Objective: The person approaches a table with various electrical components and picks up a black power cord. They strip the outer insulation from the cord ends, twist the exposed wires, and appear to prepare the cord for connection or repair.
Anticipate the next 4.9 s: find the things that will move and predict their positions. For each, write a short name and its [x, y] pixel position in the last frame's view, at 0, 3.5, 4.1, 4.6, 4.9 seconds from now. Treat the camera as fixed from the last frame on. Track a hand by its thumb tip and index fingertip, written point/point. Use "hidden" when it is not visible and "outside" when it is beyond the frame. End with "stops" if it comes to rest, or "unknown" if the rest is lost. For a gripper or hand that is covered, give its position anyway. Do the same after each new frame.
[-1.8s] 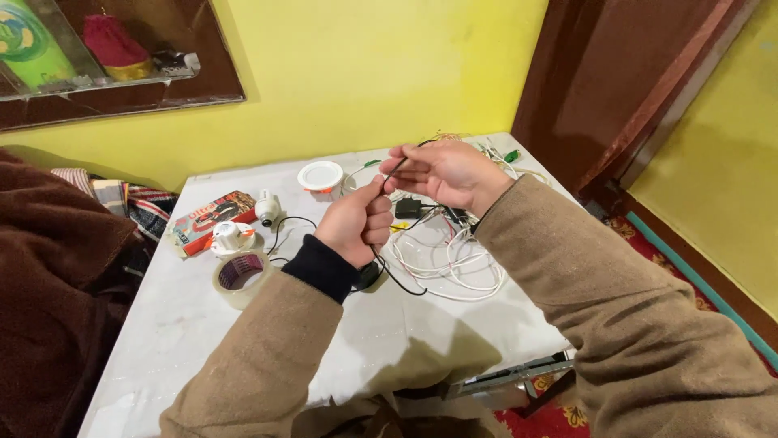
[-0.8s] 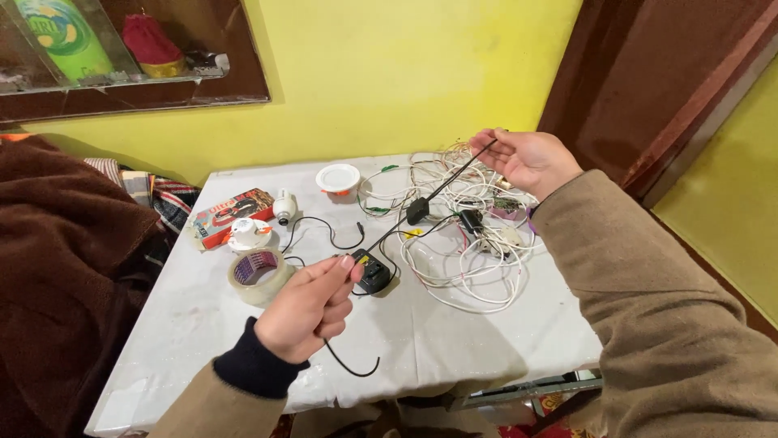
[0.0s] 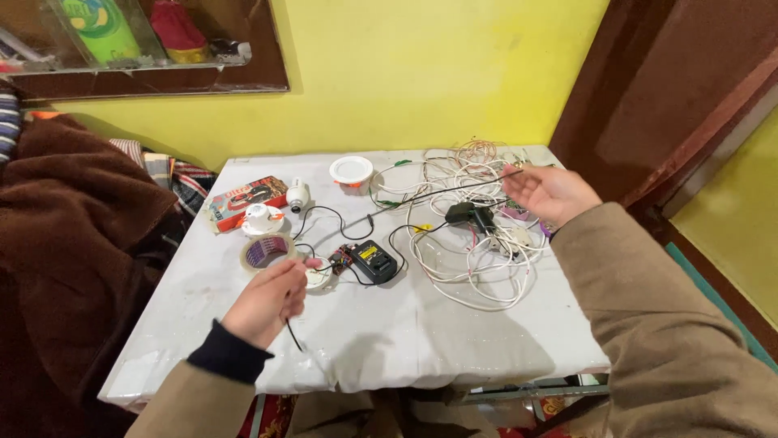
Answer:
thin black wire: [425, 195] [393, 293] [393, 309] [393, 231] [392, 177]
left hand: [301, 267]/[313, 264] outside [354, 323]/[361, 298] [345, 274]/[346, 283] [352, 216]/[366, 225]
right hand: [523, 164]/[513, 165] [474, 354]/[466, 354] [416, 308]/[420, 303] [488, 199]/[483, 190] [449, 200]/[448, 197]

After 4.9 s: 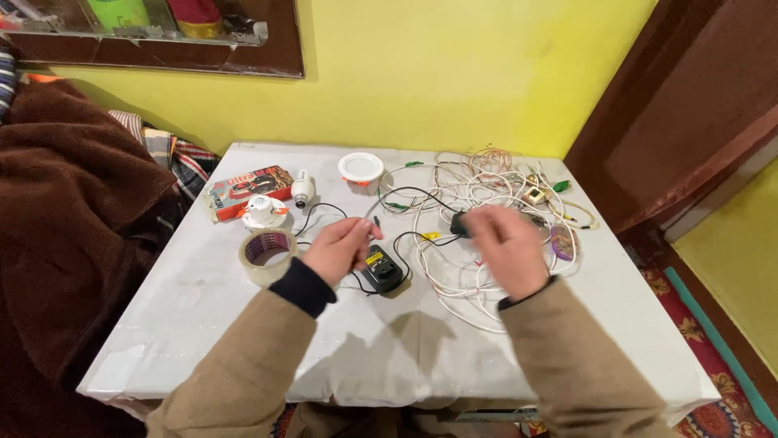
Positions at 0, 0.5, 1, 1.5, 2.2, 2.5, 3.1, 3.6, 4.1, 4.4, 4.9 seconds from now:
thin black wire: [413, 189] [481, 195] [490, 185] [448, 160] [401, 129] [402, 127] [422, 135] [407, 137] [410, 152] [409, 155] [412, 138]
left hand: [365, 224]/[379, 234] [424, 256]/[436, 268] [430, 259]/[437, 260] [419, 208]/[419, 203] [395, 151]/[402, 146] [402, 145]/[408, 144] [402, 150]/[405, 153] [412, 155]/[411, 156] [409, 166]/[407, 162] [408, 170]/[409, 165] [408, 158]/[409, 153]
right hand: [470, 218]/[468, 215] [456, 207]/[441, 213] [448, 219]/[440, 213] [452, 176]/[451, 170] [403, 154]/[409, 121] [406, 151]/[410, 120] [414, 153]/[411, 124] [416, 145]/[409, 129] [411, 151]/[400, 140] [410, 152]/[397, 145] [424, 135]/[417, 127]

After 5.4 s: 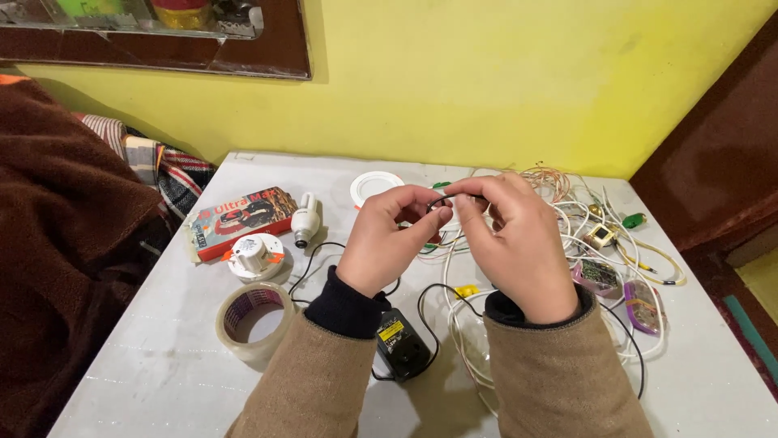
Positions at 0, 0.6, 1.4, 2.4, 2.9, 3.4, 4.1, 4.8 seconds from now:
left hand: [445, 210]/[446, 205] [448, 216]/[449, 210] [445, 215]/[444, 212] [435, 187]/[439, 187] [428, 180]/[437, 182] [446, 203]/[445, 182] [440, 213]/[442, 207] [435, 204]/[437, 201]
right hand: [460, 196]/[450, 190] [460, 193]/[455, 186] [470, 200]/[459, 195] [463, 194]/[454, 188] [432, 201]/[431, 194] [442, 210]/[445, 206] [467, 201]/[463, 197] [466, 199]/[464, 193]

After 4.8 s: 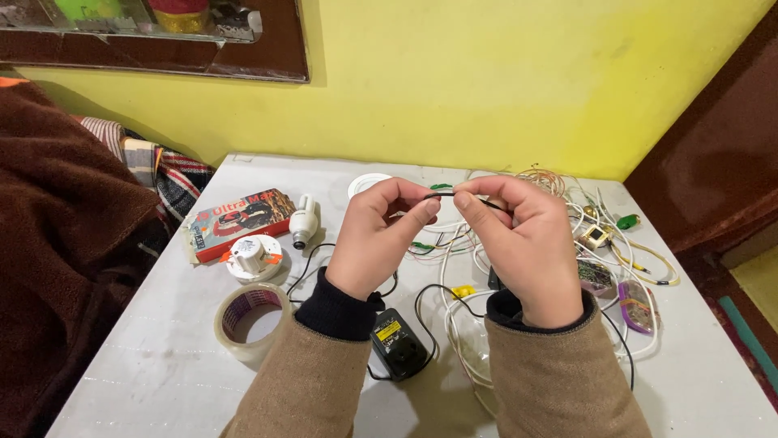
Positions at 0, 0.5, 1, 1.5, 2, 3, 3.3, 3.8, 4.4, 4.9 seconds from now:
thin black wire: [444, 195] [443, 195] [445, 208] [441, 196] [436, 191] [446, 197] [442, 213] [440, 217] [444, 210] [445, 212]
left hand: [432, 206]/[434, 203] [435, 199]/[438, 196] [441, 217]/[441, 211] [438, 200]/[439, 198] [431, 191]/[436, 186] [433, 196]/[434, 178] [431, 216]/[437, 208] [426, 220]/[427, 215] [436, 214]/[430, 214] [440, 214]/[436, 214]
right hand: [462, 200]/[460, 194] [460, 196]/[453, 196] [458, 206]/[456, 203] [455, 196]/[454, 198] [443, 199]/[441, 196] [458, 198]/[450, 194] [451, 212]/[446, 213] [454, 220]/[448, 218] [458, 208]/[455, 205] [457, 215]/[451, 213]

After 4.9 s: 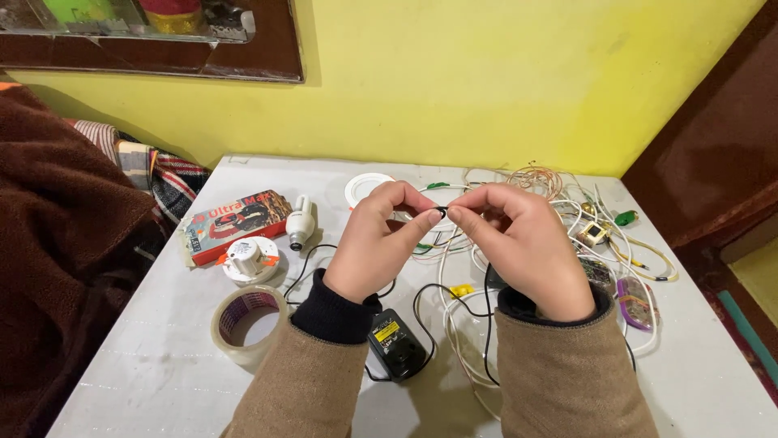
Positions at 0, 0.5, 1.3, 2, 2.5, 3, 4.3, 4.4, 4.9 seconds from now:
thin black wire: [441, 211] [443, 205] [441, 194] [438, 187] [438, 184] [450, 191] [437, 227] [439, 218] [431, 204]
left hand: [436, 212]/[432, 213] [436, 207]/[436, 206] [435, 194]/[435, 193] [429, 187]/[431, 186] [429, 185]/[436, 188] [437, 189]/[440, 187] [428, 223]/[429, 224] [428, 216]/[429, 219] [423, 203]/[424, 205]
right hand: [453, 213]/[447, 211] [451, 208]/[449, 203] [444, 202]/[445, 193] [437, 199]/[441, 193] [444, 194]/[443, 190] [458, 200]/[456, 198] [446, 230]/[439, 227] [449, 223]/[441, 220] [449, 207]/[443, 201]

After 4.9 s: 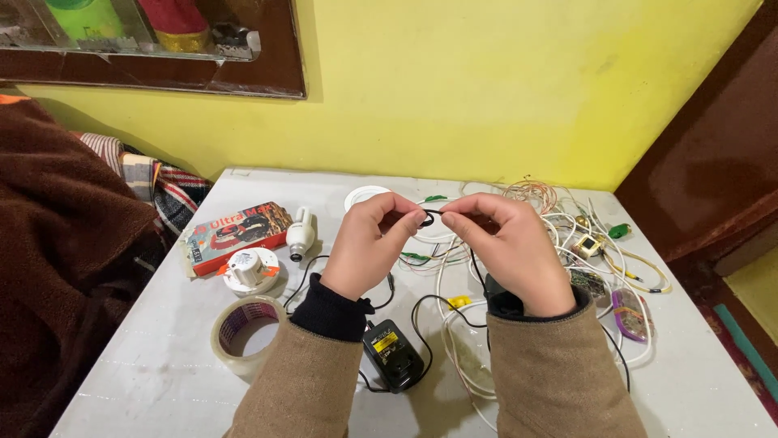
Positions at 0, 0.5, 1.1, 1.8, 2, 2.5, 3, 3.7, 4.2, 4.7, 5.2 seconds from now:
thin black wire: [429, 215] [427, 205] [427, 205] [425, 204] [429, 205] [435, 206] [437, 209] [427, 202] [423, 197] stops
left hand: [421, 214]/[423, 216] [413, 206]/[420, 210] [414, 203]/[419, 206] [414, 200]/[418, 203] [420, 202]/[424, 206] [425, 206]/[428, 209] [427, 209]/[430, 211] [415, 199]/[421, 202] [412, 194]/[420, 196] [413, 192]/[419, 192] [418, 192]/[423, 190]
right hand: [446, 218]/[440, 212] [444, 211]/[440, 205] [443, 209]/[437, 200] [435, 212]/[432, 202] [435, 211]/[434, 207] [439, 213]/[437, 214] [453, 202]/[450, 192] [438, 205]/[436, 197] [424, 208]/[429, 198] [423, 203]/[428, 193] [429, 202]/[432, 194]

